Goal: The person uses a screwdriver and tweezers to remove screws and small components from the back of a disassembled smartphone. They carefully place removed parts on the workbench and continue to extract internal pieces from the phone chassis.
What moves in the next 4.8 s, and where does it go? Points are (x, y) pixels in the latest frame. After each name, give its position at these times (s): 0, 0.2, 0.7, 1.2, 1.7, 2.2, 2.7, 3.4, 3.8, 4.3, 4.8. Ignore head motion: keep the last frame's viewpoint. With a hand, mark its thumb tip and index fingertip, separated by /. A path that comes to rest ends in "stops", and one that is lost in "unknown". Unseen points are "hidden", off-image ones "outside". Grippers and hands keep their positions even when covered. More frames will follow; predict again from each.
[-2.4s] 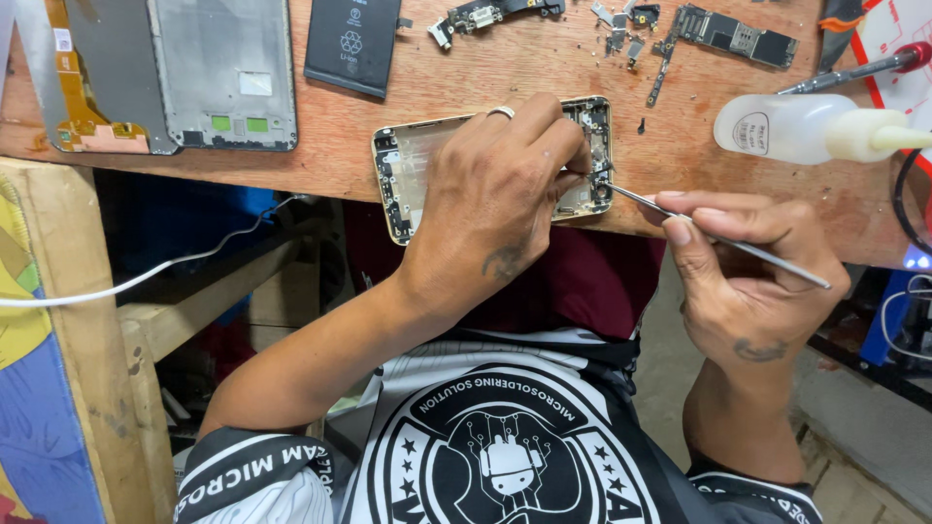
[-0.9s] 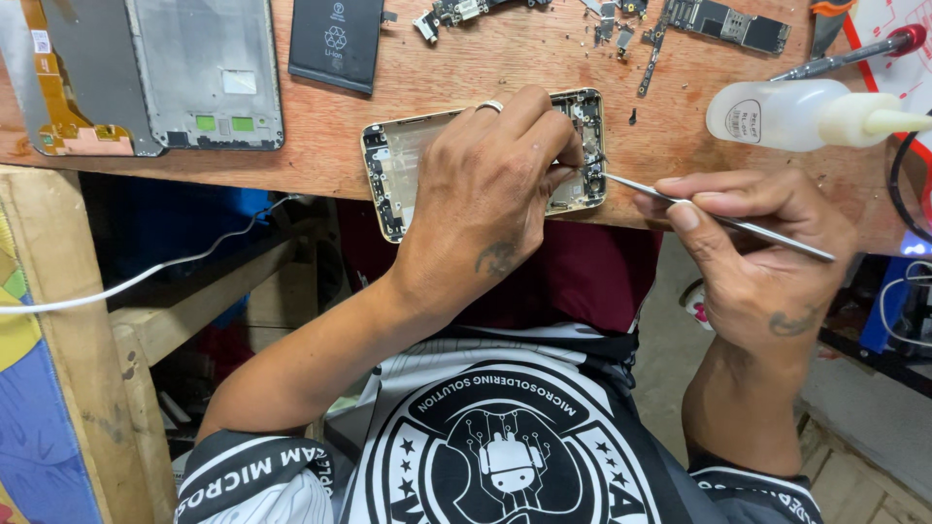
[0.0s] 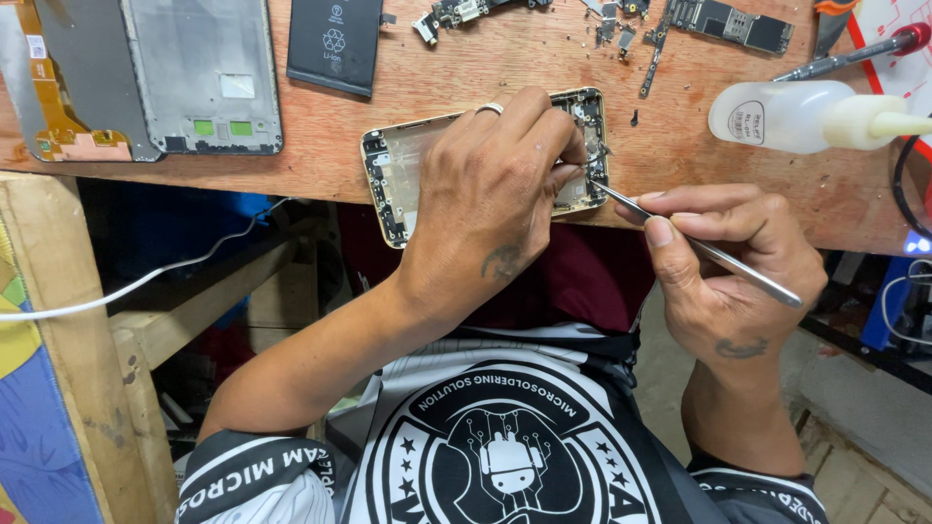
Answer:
metal tweezers: (696, 243) (689, 246) (646, 268) (606, 265) (622, 267) (697, 254) (698, 248) (695, 246) (693, 247) (693, 249) (686, 244)
right hand: (656, 214)/(691, 223) (650, 216)/(682, 225) (613, 236)/(652, 254) (584, 236)/(600, 257) (596, 238)/(622, 250) (660, 229)/(693, 235) (650, 222)/(678, 228) (644, 216)/(676, 226) (639, 218)/(668, 228) (636, 218)/(668, 229) (635, 218)/(661, 220)

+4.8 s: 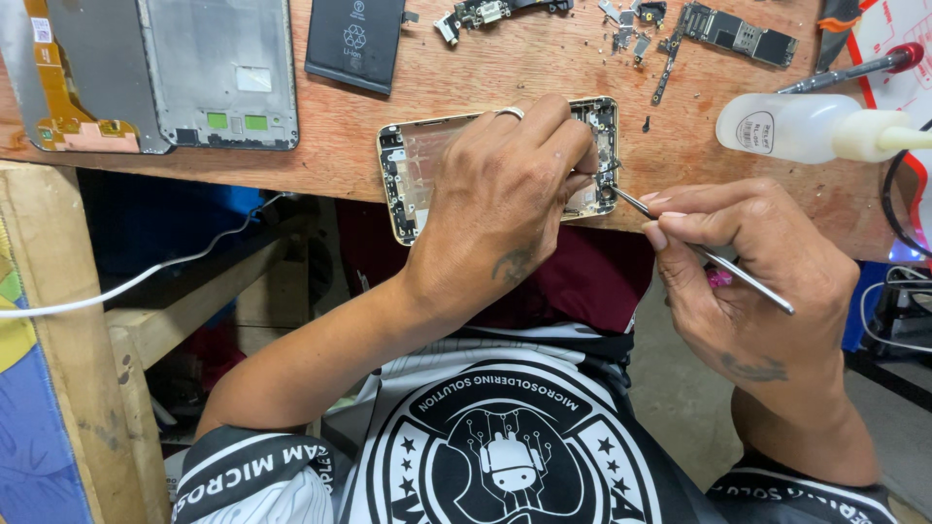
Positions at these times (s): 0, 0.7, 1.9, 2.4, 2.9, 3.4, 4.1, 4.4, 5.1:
metal tweezers: (702, 249) (708, 239) (709, 147) (701, 133) (716, 184) (718, 184) (690, 131) (691, 125) (701, 157)
left hand: (587, 182)/(578, 169) (583, 183)/(575, 170) (558, 202)/(564, 199) (568, 198)/(564, 195) (571, 198)/(562, 194) (570, 201)/(566, 191) (586, 236)/(575, 190) (580, 230)/(577, 191) (573, 219)/(576, 189)
right hand: (650, 223)/(678, 225) (654, 208)/(677, 212) (653, 169)/(705, 122) (637, 154)/(707, 75) (655, 187)/(701, 181) (661, 194)/(702, 188) (641, 168)/(662, 148) (649, 169)/(670, 141) (662, 176)/(683, 156)

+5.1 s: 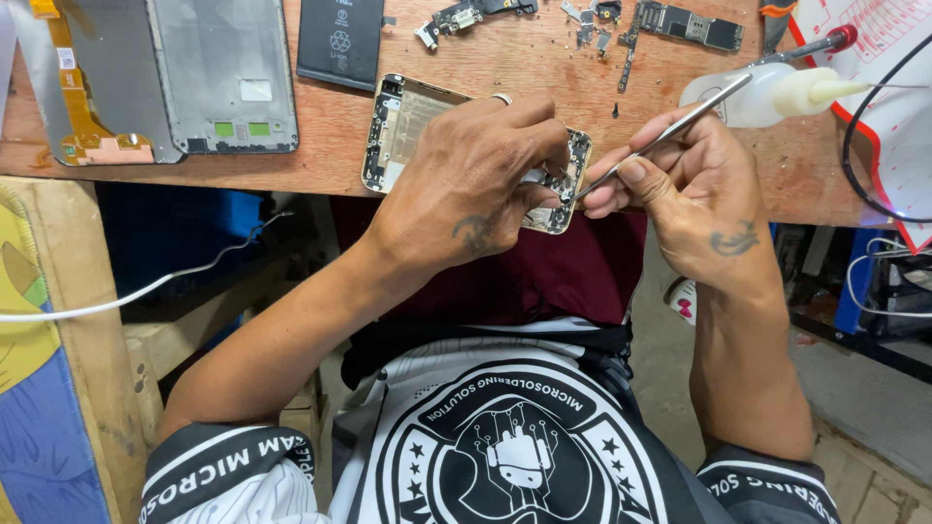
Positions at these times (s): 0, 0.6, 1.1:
metal tweezers: (663, 137) (653, 125) (647, 118)
right hand: (630, 158)/(646, 138) (615, 161)/(622, 136) (619, 146)/(626, 127)

